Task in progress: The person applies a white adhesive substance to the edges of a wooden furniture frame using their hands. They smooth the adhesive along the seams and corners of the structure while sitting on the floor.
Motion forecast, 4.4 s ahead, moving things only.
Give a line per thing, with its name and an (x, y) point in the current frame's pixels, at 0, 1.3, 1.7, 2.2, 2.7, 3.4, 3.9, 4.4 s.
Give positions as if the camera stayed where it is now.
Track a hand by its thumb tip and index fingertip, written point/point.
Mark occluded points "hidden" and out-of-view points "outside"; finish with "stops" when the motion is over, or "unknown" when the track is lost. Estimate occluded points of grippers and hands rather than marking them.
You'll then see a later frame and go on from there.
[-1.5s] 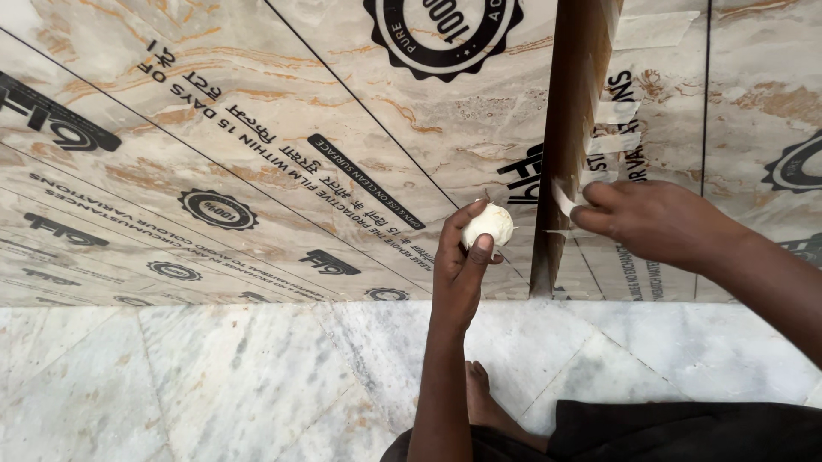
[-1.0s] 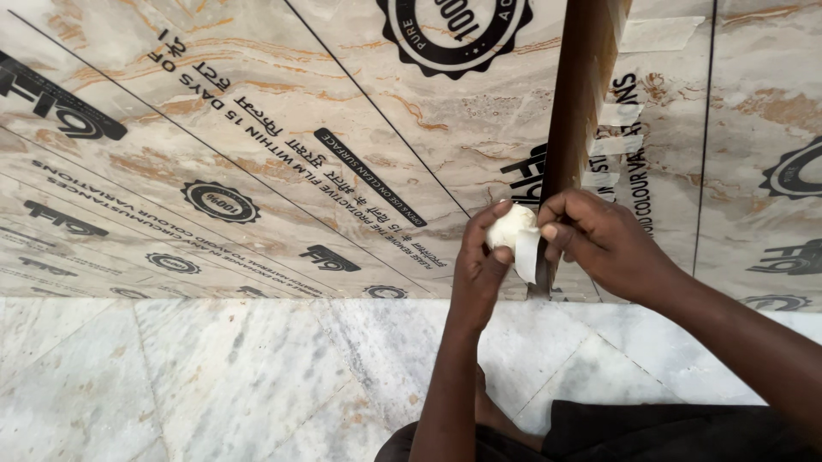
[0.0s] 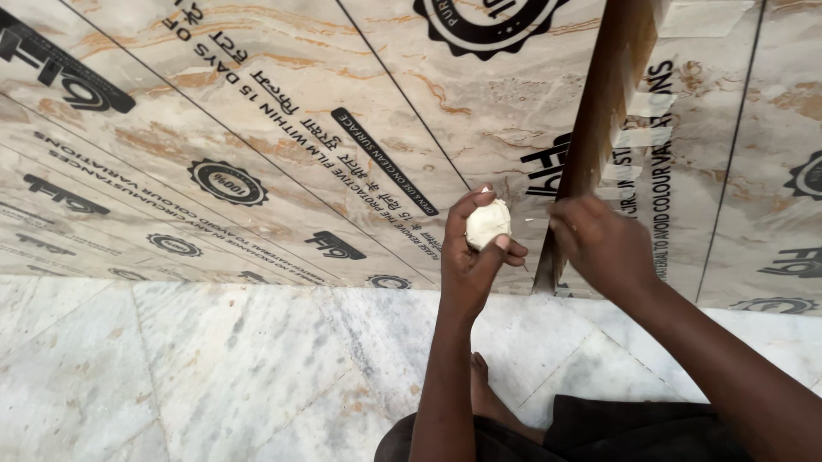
ball of crumpled white masking tape: (488, 226) (487, 231) (488, 232) (497, 235) (505, 230) (522, 246) (508, 246) (524, 240)
wide strip of masking tape: hidden hidden (555, 230) (550, 227) (553, 247) (530, 242) hidden hidden
left hand: (505, 236)/(493, 196) (502, 242)/(490, 203) (505, 242)/(494, 203) (514, 249)/(503, 207) (502, 244)/(506, 199) (523, 253)/(530, 216) (507, 246)/(519, 217) (484, 229)/(497, 212)
right hand: (554, 222)/(554, 212) (547, 243)/(536, 234) (587, 251)/(569, 238) (583, 258)/(563, 243) (579, 245)/(573, 239) (544, 233)/(555, 236) (534, 220)/(537, 218) (543, 231)/(540, 214)

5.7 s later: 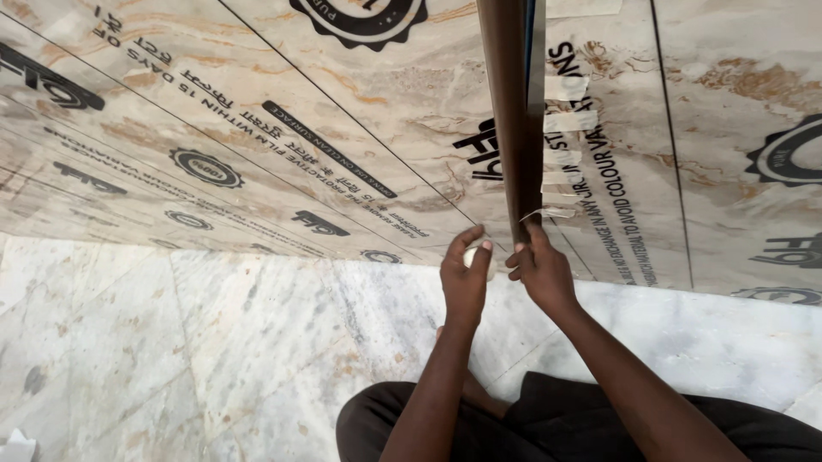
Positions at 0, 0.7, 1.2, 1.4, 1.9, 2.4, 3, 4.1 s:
ball of crumpled white masking tape: (477, 259) (484, 273) (484, 256) (482, 254) (483, 249) stops
left hand: (486, 245)/(482, 232) (490, 257)/(497, 250) (482, 250)/(491, 232) (481, 263)/(485, 230) (483, 261)/(482, 228) (487, 253)/(479, 225) stops
right hand: (518, 246)/(525, 220) (532, 223)/(540, 222) (532, 222)/(541, 217) (537, 231)/(543, 228) (524, 233)/(548, 216) (536, 233)/(542, 230) (537, 244)/(542, 239) (536, 247)/(536, 247)

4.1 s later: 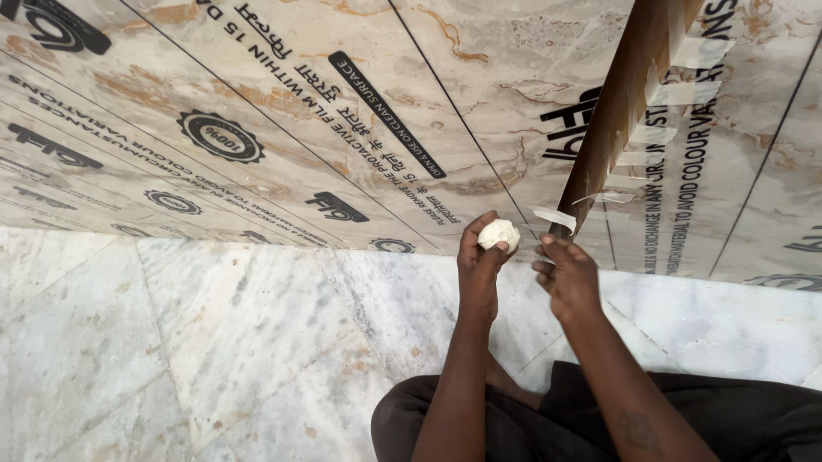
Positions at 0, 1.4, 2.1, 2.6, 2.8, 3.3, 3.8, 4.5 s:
ball of crumpled white masking tape: (498, 237) (521, 247) (493, 244) (496, 243) (498, 244) (491, 243) (498, 247) (499, 249)
strip of masking tape: (555, 218) (538, 242) hidden hidden hidden hidden hidden hidden
strip of masking tape: hidden hidden (520, 252) (519, 251) hidden hidden hidden (540, 232)
left hand: (502, 243)/(493, 215) (527, 245)/(519, 226) (479, 231)/(485, 223) (482, 230)/(489, 223) (484, 230)/(491, 223) (478, 229)/(485, 223) (485, 235)/(490, 227) (486, 235)/(493, 230)
right hand: (550, 238)/(548, 239) (536, 251)/(537, 268) (525, 229)/(523, 237) (526, 224)/(524, 235) (528, 226)/(526, 236) (522, 228)/(524, 233) (531, 230)/(534, 233) (528, 234)/(549, 236)

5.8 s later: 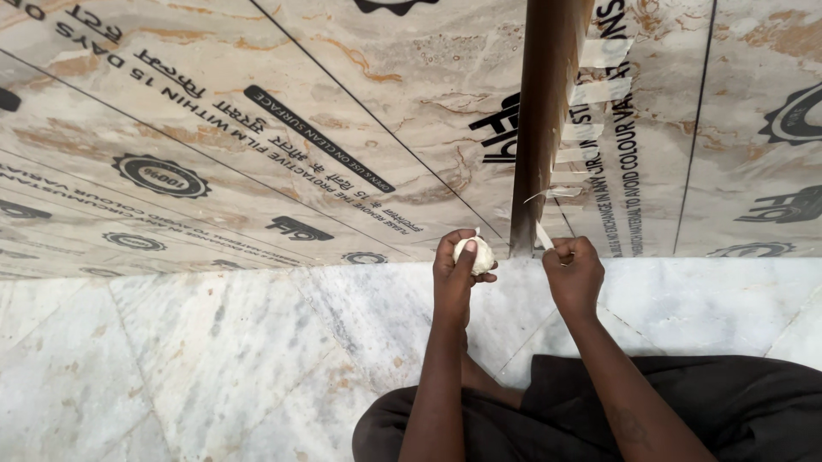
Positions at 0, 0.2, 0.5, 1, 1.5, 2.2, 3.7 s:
ball of crumpled white masking tape: (474, 255) (482, 260) (479, 257) (470, 254) (464, 257) (452, 248) (455, 246)
strip of masking tape: (543, 236) (530, 224) (500, 253) hidden hidden hidden hidden
left hand: (471, 243)/(475, 234) (488, 251)/(485, 239) (485, 250)/(483, 236) (474, 243)/(472, 234) (444, 241)/(452, 228) (453, 236)/(453, 228) (457, 238)/(454, 227)
right hand: (549, 250)/(559, 254) (538, 245)/(546, 241) (514, 253)/(503, 239) (486, 287)/(483, 249) (490, 313)/(483, 299) (499, 240)/(496, 244) (502, 248)/(503, 250)

